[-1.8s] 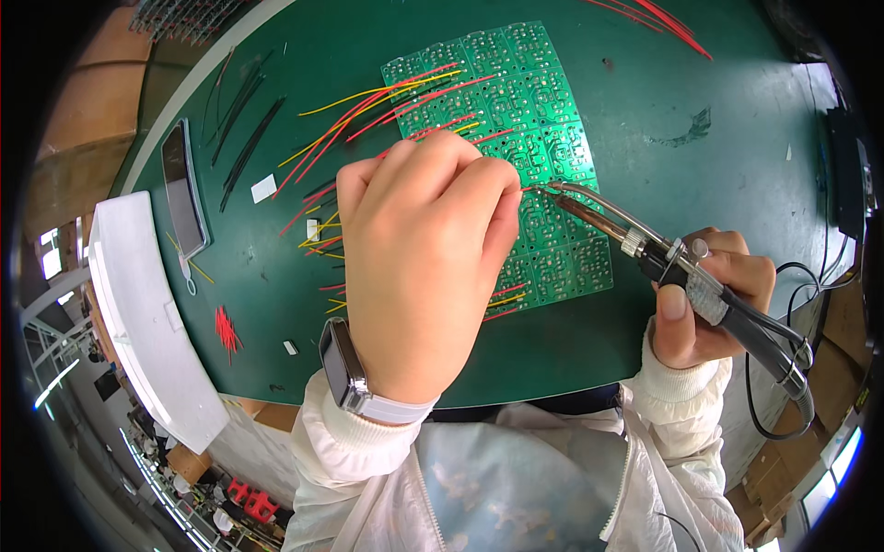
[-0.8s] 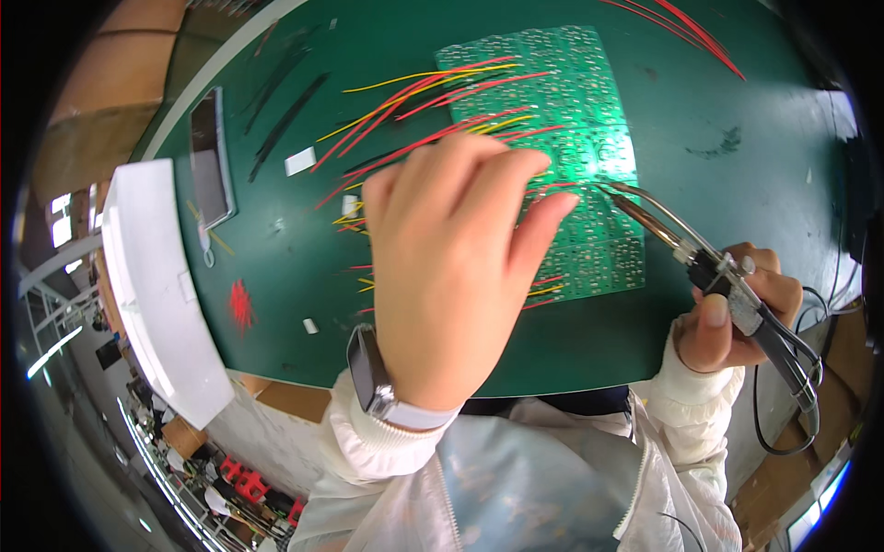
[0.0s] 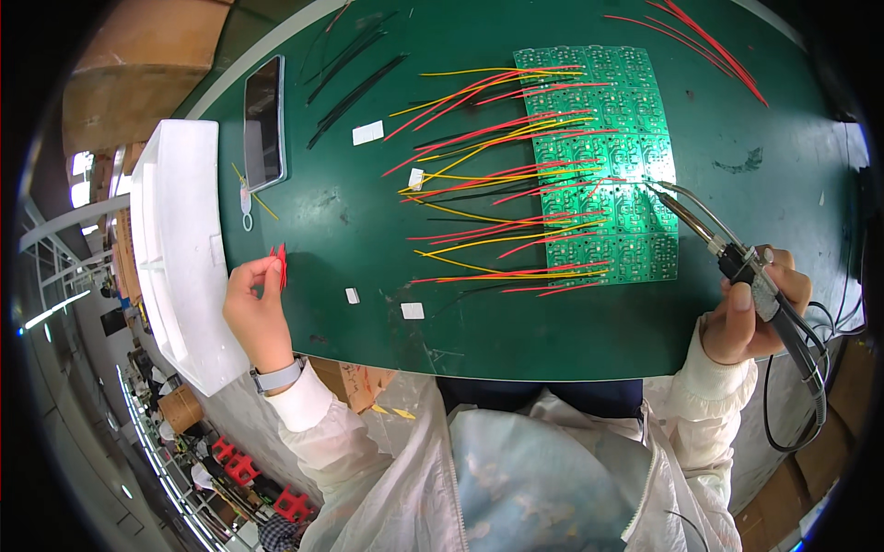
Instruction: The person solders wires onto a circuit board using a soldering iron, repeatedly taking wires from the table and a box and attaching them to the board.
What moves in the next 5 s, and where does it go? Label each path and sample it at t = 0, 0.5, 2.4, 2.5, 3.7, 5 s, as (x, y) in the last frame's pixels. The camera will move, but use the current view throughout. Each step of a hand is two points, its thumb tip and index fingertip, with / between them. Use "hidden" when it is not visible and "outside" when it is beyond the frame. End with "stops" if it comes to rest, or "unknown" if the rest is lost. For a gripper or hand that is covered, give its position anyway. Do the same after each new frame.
soldering iron with solder feeder: (742, 268) (741, 274) (721, 317) (721, 317) hidden (729, 325)
short red wire: (280, 258) (280, 253) (608, 236) stops
left hand: (273, 265)/(273, 266) (275, 262)/(276, 262) (588, 237)/(592, 224) (588, 237)/(591, 224) (588, 239)/(595, 226) (585, 240)/(599, 228)
right hand: (735, 287)/(762, 270) (732, 294)/(764, 277) (707, 339)/(752, 312) (707, 339)/(753, 312) unknown

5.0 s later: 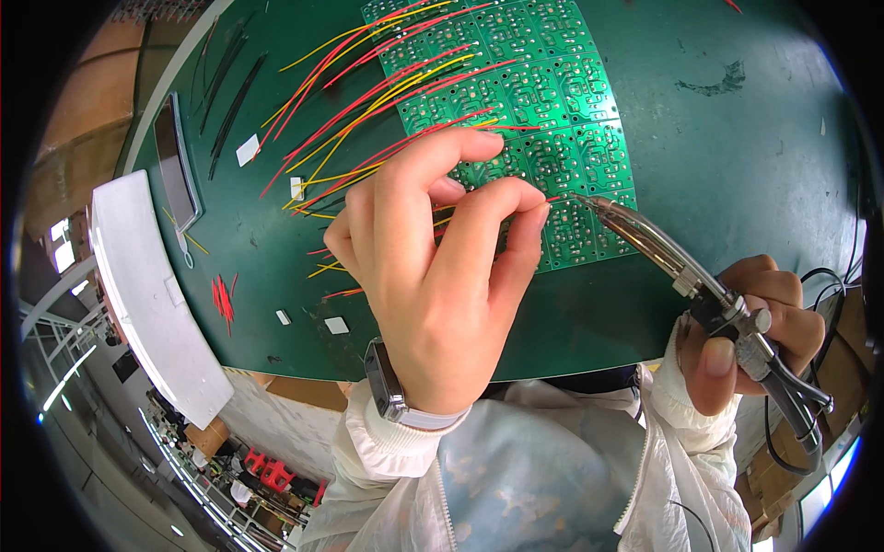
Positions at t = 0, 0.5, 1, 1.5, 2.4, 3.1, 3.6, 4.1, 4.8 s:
soldering iron with solder feeder: (722, 313) (729, 299) (752, 260) (742, 270) (706, 339) (698, 337) (698, 338) (705, 342) (744, 324)
short red wire: (551, 200) (514, 172) stops
short red wire: hidden hidden hidden hidden (570, 239) (569, 240) (569, 240) (569, 242) (535, 272)
left hand: (511, 213)/(520, 198) (533, 232)/(523, 207) (419, 251)/(370, 220) (242, 280)/(239, 278) (532, 251)/(544, 240) (526, 251)/(540, 239) (526, 253)/(541, 241) (527, 257)/(542, 243) (578, 454)/(600, 461)
right hand: (693, 346)/(762, 306) (718, 346)/(775, 297) (740, 293)/(788, 269) (728, 288)/(779, 270) (679, 365)/(749, 334) (671, 361)/(739, 333) (672, 360)/(741, 333) (684, 370)/(750, 338) (722, 364)/(768, 325)

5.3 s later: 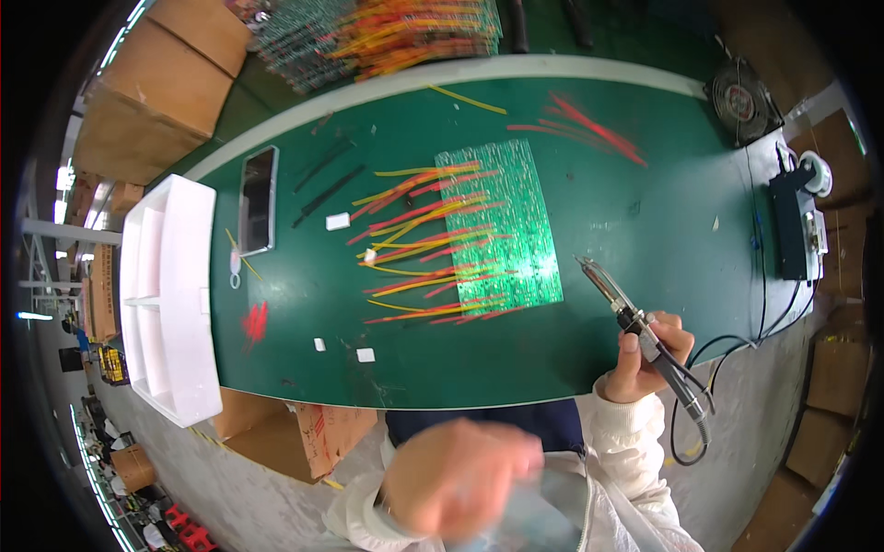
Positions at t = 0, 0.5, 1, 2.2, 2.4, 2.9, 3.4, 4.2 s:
soldering iron with solder feeder: (637, 326) (628, 316) (636, 309) (665, 306) (660, 300) (681, 290) stops
green circuit board panel: (499, 228) (497, 237) (504, 274) stops
left hand: (509, 458)/(516, 437) (469, 349)/(479, 335) (477, 410)/(495, 396) (171, 243)/(168, 235) (168, 250)/(167, 243) (162, 239)/(167, 244) (152, 234)/(164, 244) (154, 232)/(166, 237)
right hand: (620, 335)/(650, 325) (619, 326)/(642, 317) (627, 314)/(647, 307) (652, 307)/(666, 304) (651, 304)/(663, 298) (674, 297)/(690, 288) (663, 296)/(684, 292) (665, 292)/(683, 290)

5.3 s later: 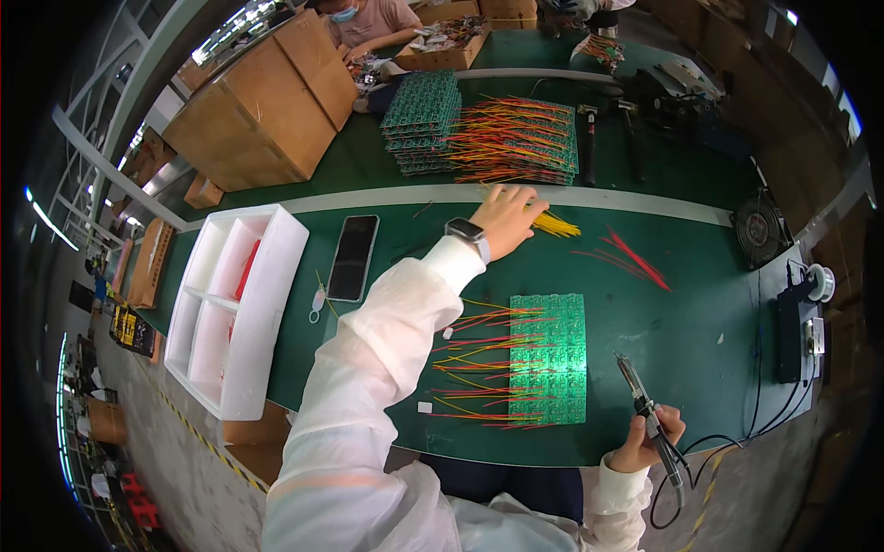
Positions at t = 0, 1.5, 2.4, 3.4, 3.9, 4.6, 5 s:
soldering iron with solder feeder: (646, 410) (646, 399) (653, 378) (633, 333) (623, 334) stops
bundle of yellow wires: (547, 221) (528, 213) stops
left hand: (525, 229)/(537, 206) (435, 233)/(425, 233) (513, 299)/(514, 291) (536, 317)/(542, 309) unknown
right hand: (637, 415)/(656, 411) (637, 405)/(656, 399) (639, 383)/(664, 375) (631, 340)/(654, 325) (619, 342)/(646, 324) stops

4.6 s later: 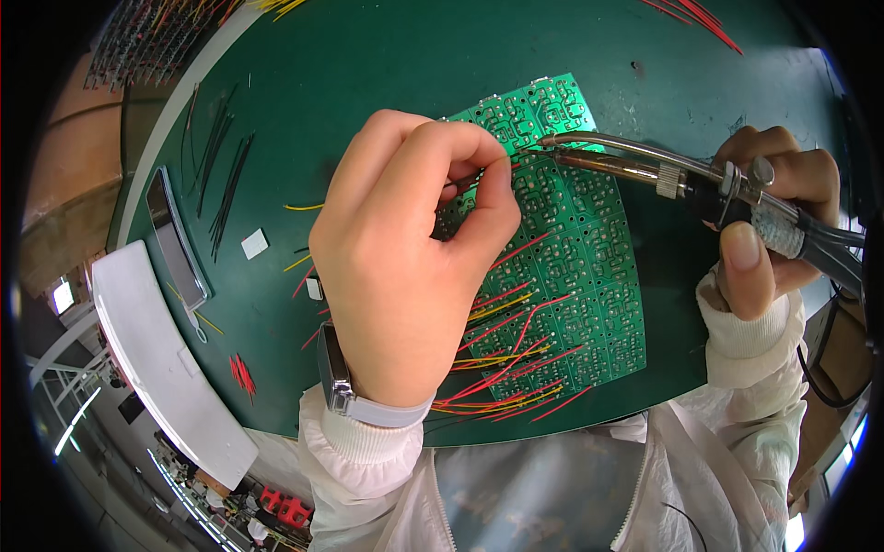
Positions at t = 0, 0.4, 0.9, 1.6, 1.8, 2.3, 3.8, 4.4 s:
black wire: (508, 159) (510, 161) (507, 155) (508, 157) hidden hidden (518, 149) (477, 178)
right hand: (708, 242)/(755, 165) (725, 247)/(766, 163) (740, 232)/(770, 161) (733, 246)/(763, 172) (733, 254)/(764, 179) (720, 262)/(761, 180) (720, 246)/(763, 171) (732, 243)/(765, 181)

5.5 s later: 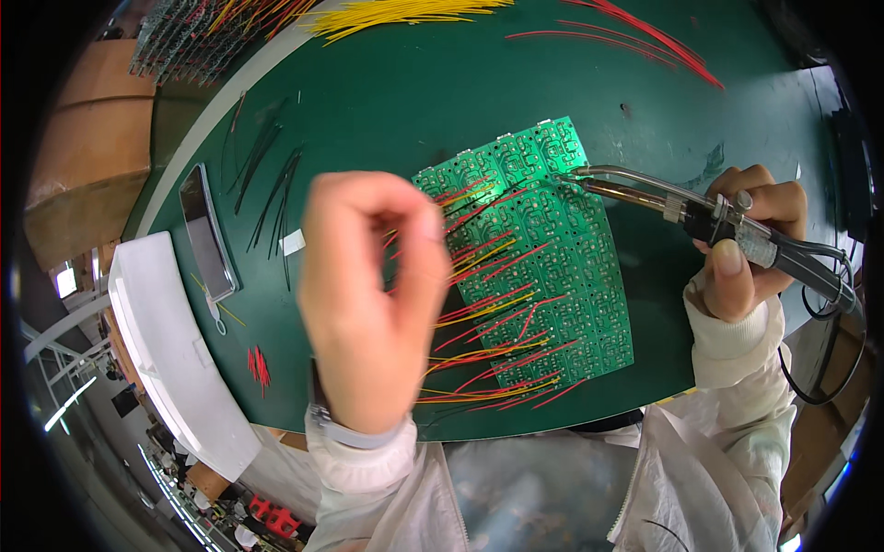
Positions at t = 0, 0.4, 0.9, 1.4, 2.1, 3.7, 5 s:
soldering iron with solder feeder: (710, 222) (709, 263) (693, 271) (689, 272) (692, 273) (689, 271) (712, 267)
black wire: hidden (534, 238) (532, 241) (533, 242) (533, 241) (537, 238) (500, 244)
left hand: (423, 219)/(408, 205) (502, 251)/(509, 237) (502, 251)/(508, 242) (503, 251)/(508, 242) (506, 250)/(510, 238) (506, 250)/(513, 241) (331, 186)/(313, 172)
right hand: (712, 253)/(739, 201) (713, 298)/(743, 242) (693, 314)/(729, 248) (688, 318)/(725, 251) (691, 315)/(728, 247) (690, 314)/(726, 246) (714, 311)/(744, 255)

